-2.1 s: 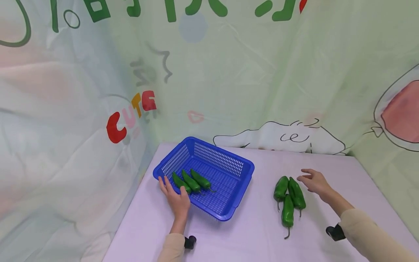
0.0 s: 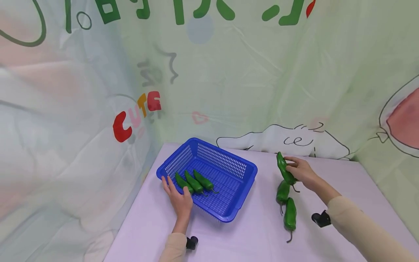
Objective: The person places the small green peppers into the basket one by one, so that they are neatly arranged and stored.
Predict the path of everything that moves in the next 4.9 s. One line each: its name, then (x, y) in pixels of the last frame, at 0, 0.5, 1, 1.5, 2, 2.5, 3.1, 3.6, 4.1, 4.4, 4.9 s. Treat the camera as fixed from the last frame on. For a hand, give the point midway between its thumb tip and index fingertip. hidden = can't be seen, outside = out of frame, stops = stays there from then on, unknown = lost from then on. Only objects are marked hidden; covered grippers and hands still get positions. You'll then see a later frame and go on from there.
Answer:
green pepper: (285, 170) (250, 159) (218, 165) (206, 172) (207, 176) (210, 177) stops
right hand: (295, 163) (258, 153) (226, 158) (213, 166) (215, 170) (217, 172) (230, 156) (275, 147) (304, 170) (303, 184) (297, 195)

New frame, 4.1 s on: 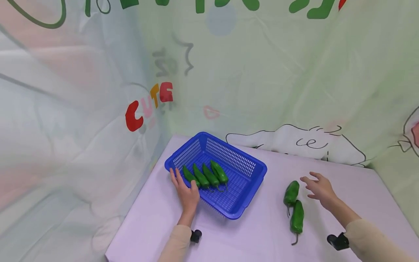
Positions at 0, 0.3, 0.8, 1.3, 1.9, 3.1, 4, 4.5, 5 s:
green pepper: (297, 218) (297, 218) (296, 218) (299, 220) (303, 205) (222, 166) (227, 173) stops
right hand: (316, 174) (314, 188) (306, 199) (306, 200) (309, 185) (225, 155) (230, 161) (231, 157) (245, 150)

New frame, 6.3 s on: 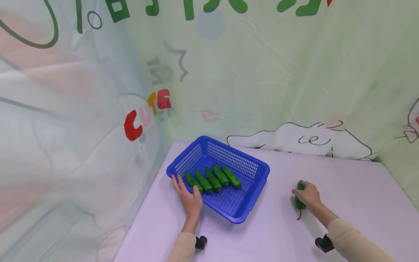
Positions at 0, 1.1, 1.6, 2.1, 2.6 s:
green pepper: (300, 196) (290, 166) (267, 160) (240, 169) (240, 177)
right hand: (308, 186) (299, 159) (274, 153) (245, 163) (245, 171)

